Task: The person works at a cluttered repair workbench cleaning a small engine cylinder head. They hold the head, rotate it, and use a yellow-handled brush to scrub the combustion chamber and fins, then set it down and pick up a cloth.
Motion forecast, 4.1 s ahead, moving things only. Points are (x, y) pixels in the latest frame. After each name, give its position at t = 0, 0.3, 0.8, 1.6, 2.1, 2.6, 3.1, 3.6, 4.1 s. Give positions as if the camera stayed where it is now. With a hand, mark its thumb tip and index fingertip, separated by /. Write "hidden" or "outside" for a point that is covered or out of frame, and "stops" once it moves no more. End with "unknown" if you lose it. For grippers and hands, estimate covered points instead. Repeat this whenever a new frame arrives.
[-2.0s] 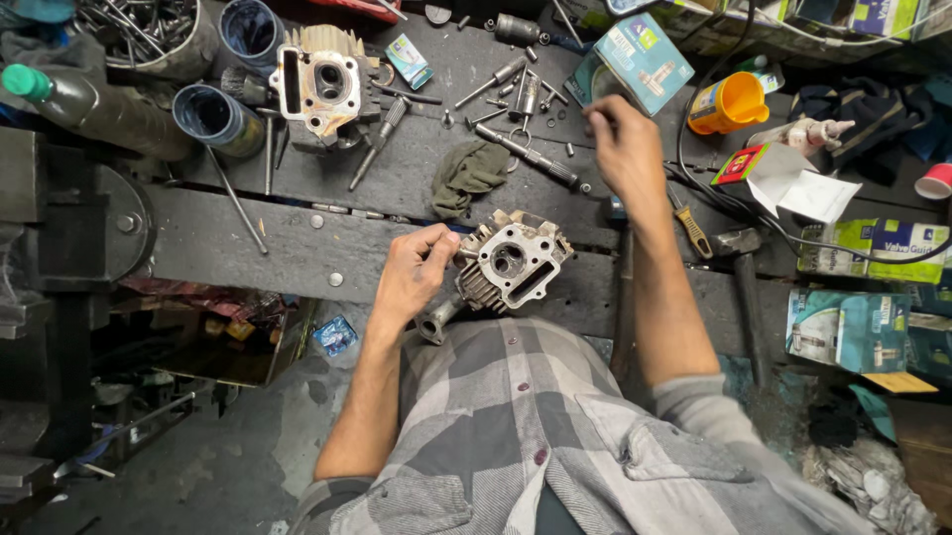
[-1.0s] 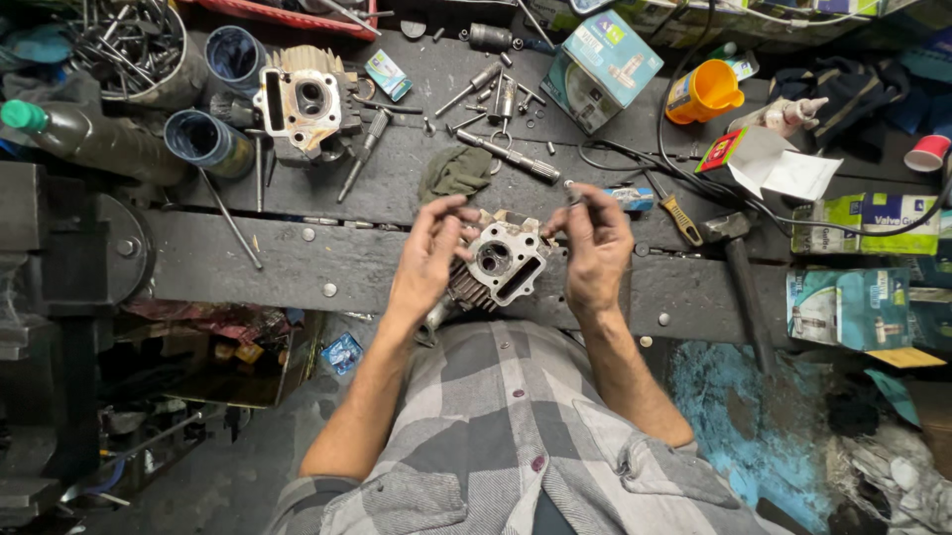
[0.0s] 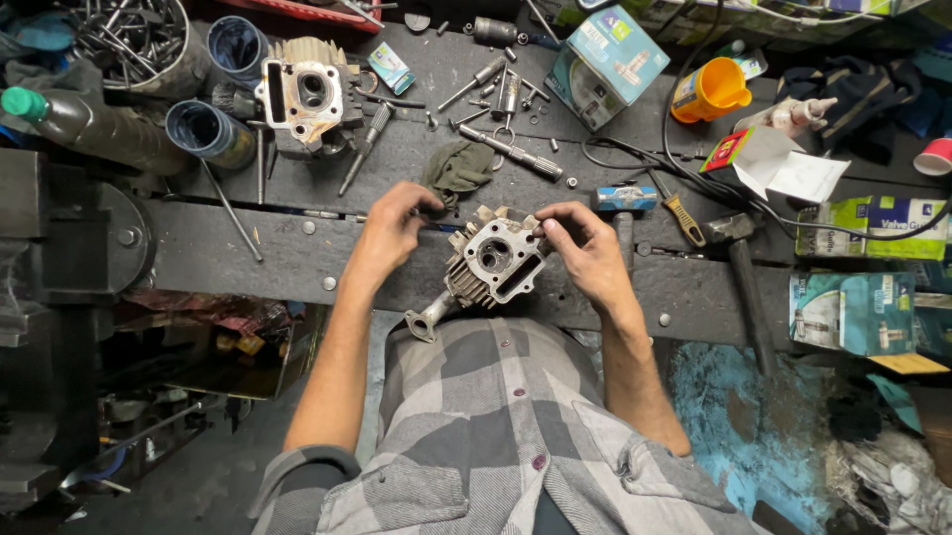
yellow-handled scraping tool: (680, 213) (680, 213) (680, 213) (702, 220) (715, 225) (567, 260) (561, 252) (602, 201) (554, 289)
left hand: (419, 220)/(435, 201) (407, 223)/(426, 208) (423, 225)/(420, 210) (467, 303)/(447, 250) (477, 296)/(460, 237) (502, 295)/(474, 235) (499, 286)/(471, 238) (426, 213)/(395, 154) (433, 237)/(428, 227)
right hand: (546, 226)/(539, 218) (546, 226)/(539, 219) (561, 212)/(555, 206) (648, 177)/(646, 166) (702, 216)/(698, 210) (559, 265)/(557, 250) (545, 260)/(548, 247) (585, 201)/(589, 188) (551, 277)/(549, 266)

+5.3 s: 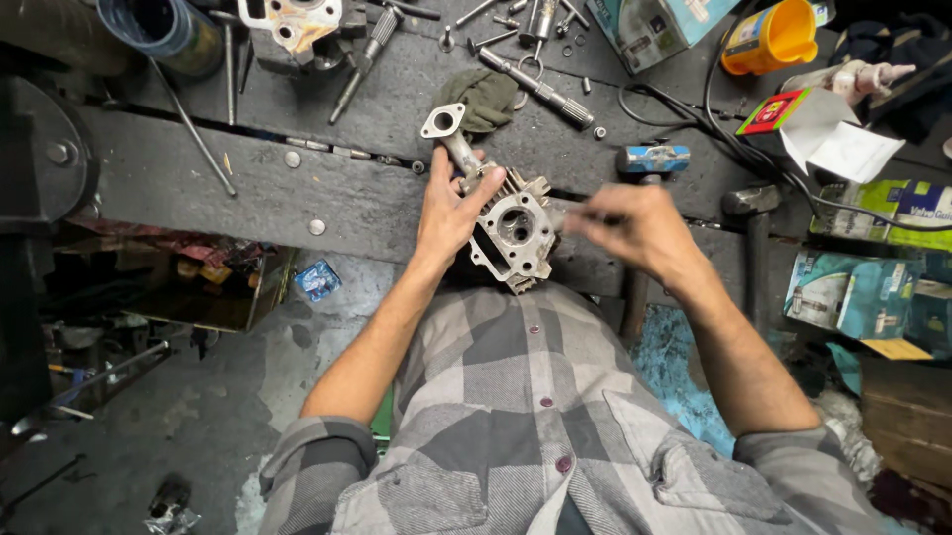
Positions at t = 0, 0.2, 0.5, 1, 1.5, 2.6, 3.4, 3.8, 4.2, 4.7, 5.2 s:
finned cylinder head with intake pipe: (510, 227) (511, 228) (519, 228) (532, 224) (534, 226) (519, 226) stops
yellow-handled scraping tool: (583, 220) (578, 236) (575, 218) (600, 230) (604, 241) (565, 249) (581, 210) (582, 212) (588, 204) (576, 191) (578, 198)
left hand: (501, 172)/(470, 137) (503, 168)/(472, 141) (517, 159)/(476, 116) (561, 169)/(522, 111) (569, 174)/(536, 112) (520, 179)/(514, 166) (537, 181)/(531, 168) (551, 175)/(542, 167) (550, 165)/(540, 169) (547, 157)/(531, 177) (548, 157)/(532, 173)
right hand: (566, 241)/(566, 230) (563, 244)/(566, 229) (568, 232)/(573, 217) (594, 221)/(592, 208) (600, 240)/(602, 226) (555, 246)/(559, 232) (564, 236)/(568, 219) (564, 237)/(566, 218) (577, 223)/(579, 204) (588, 223)/(571, 210) (568, 229)/(569, 211)

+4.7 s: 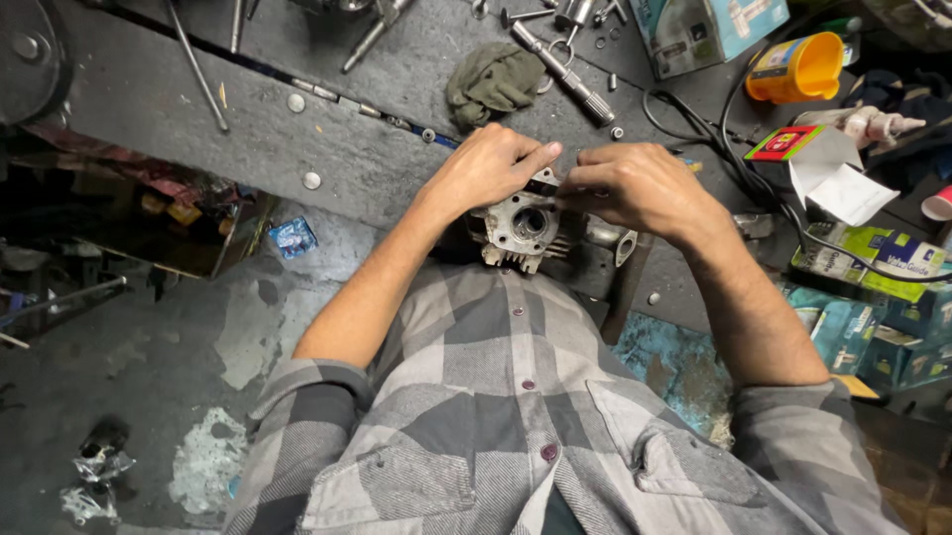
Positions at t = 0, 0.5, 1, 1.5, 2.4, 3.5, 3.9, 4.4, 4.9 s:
finned cylinder head with intake pipe: (525, 220) (523, 219) (515, 209) (522, 199) (511, 205) (503, 219) (503, 217) (470, 201) (480, 197)
yellow-handled scraping tool: (580, 189) (582, 195) (570, 223) (657, 167) (608, 231) (557, 245) (558, 231) (530, 236) (527, 244)
left hand: (557, 149)/(537, 167) (558, 149)/(538, 163) (552, 138)/(525, 153) (496, 154)/(485, 135) (401, 143)/(411, 131) (483, 270)/(474, 208) (479, 269)/(459, 198) (481, 267)/(424, 181) (490, 279)/(451, 177)
right hand: (586, 223)/(572, 207) (567, 225)/(570, 207) (565, 220)/(558, 208) (628, 166)/(642, 153) (590, 236)/(594, 222) (547, 240)/(544, 223) (557, 240)/(548, 223) (523, 236)/(524, 223) (521, 238)/(524, 231)

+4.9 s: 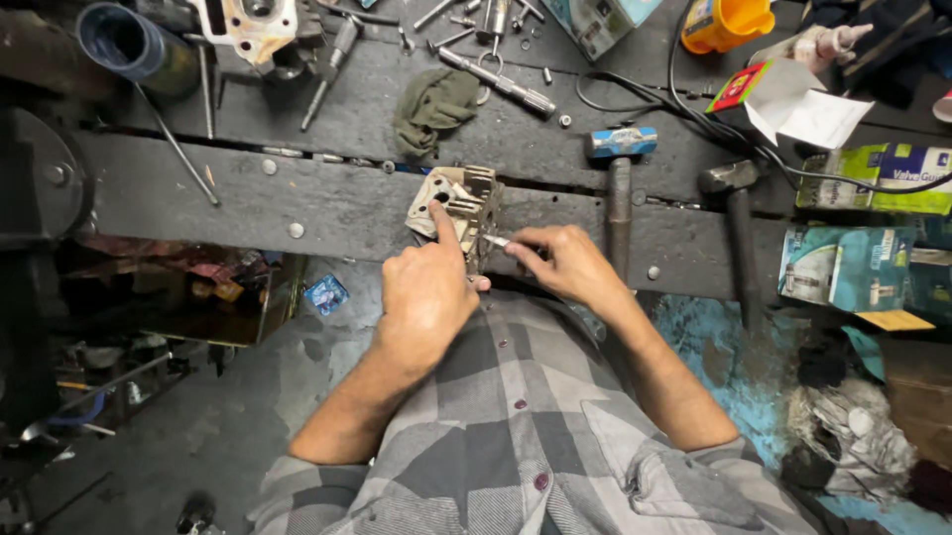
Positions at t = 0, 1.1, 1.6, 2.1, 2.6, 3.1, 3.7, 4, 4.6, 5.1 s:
yellow-handled scraping tool: (521, 248) (522, 228) (524, 232) (514, 234) (523, 232) (518, 248) (513, 240) (514, 248) (521, 244) (524, 238)

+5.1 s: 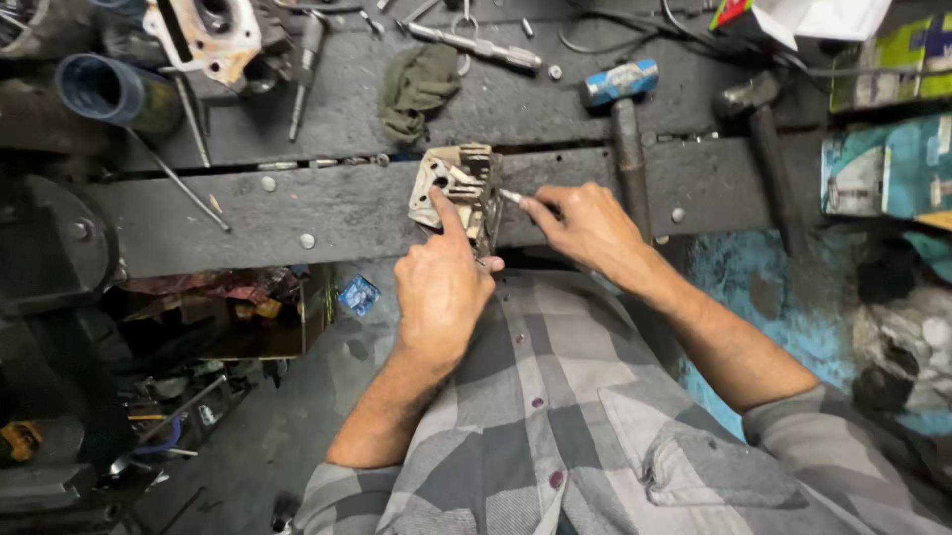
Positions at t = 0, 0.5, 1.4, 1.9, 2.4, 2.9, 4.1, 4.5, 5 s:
finned cylinder head with intake pipe: (460, 195) (460, 196) (459, 195) (460, 193) (460, 188) (459, 189) (447, 164) (452, 157) (453, 156)
yellow-handled scraping tool: (535, 205) (527, 225) (529, 207) (526, 214) (526, 216) (584, 201) (502, 184) (510, 165) (511, 162)
left hand: (500, 264)/(426, 187) (497, 266)/(424, 186) (494, 268)/(424, 184) (497, 266)/(423, 182) (501, 257)/(426, 174) (409, 292)/(404, 184) (456, 135)/(422, 82) (466, 127)/(438, 79) (468, 120)/(437, 76)
right hand: (525, 214)/(535, 215) (516, 221)/(530, 223) (516, 216)/(524, 215) (517, 212)/(522, 209) (518, 208)/(532, 203) (568, 196)/(569, 199) (492, 185)/(491, 182) (496, 172)/(510, 170) (500, 175)/(519, 173)

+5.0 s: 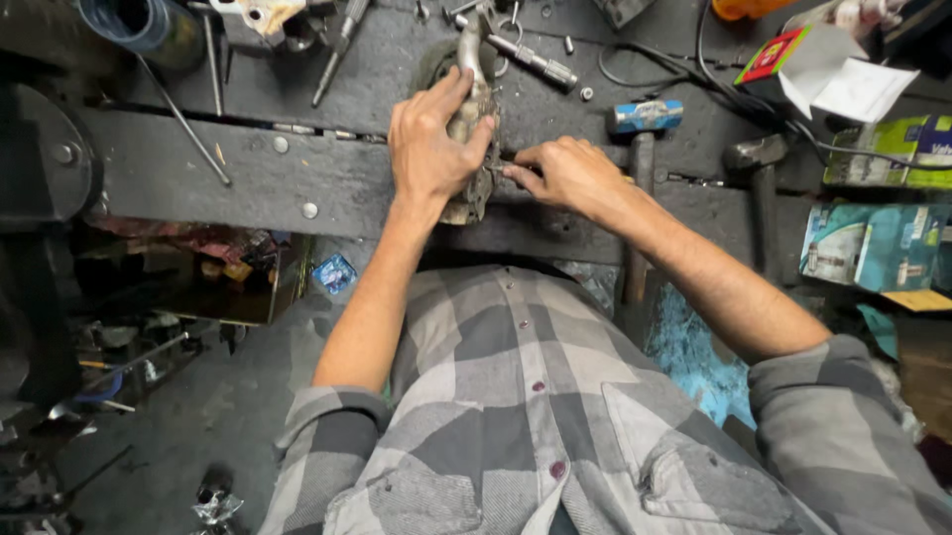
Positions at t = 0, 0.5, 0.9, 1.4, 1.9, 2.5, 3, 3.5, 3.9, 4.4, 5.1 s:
finned cylinder head with intake pipe: (469, 153) (469, 152) (474, 168) (477, 183) (484, 184) (485, 189) (495, 184) (490, 188) (488, 185) (487, 176) (471, 167)
yellow-handled scraping tool: (522, 171) (523, 175) (527, 206) (523, 224) (529, 235) (535, 250) (542, 240) (543, 249) (539, 240) (544, 193) (515, 198)
left hand: (490, 121)/(469, 71) (488, 126)/(474, 74) (477, 182)/(499, 124) (487, 176)/(496, 125) (492, 183)/(502, 133) (499, 199)/(508, 148) (505, 186)/(513, 139) (504, 193)/(513, 147) (508, 185)/(515, 139) (505, 162)/(510, 122) (484, 144)/(488, 105)
right hand: (509, 181)/(527, 183) (508, 183)/(517, 174) (515, 207)/(525, 203) (511, 220)/(521, 227) (514, 232)/(530, 248) (521, 248)/(529, 257) (526, 235)/(530, 263) (529, 243)/(532, 261) (523, 235)/(531, 241) (535, 209)/(544, 197) (501, 198)/(510, 203)

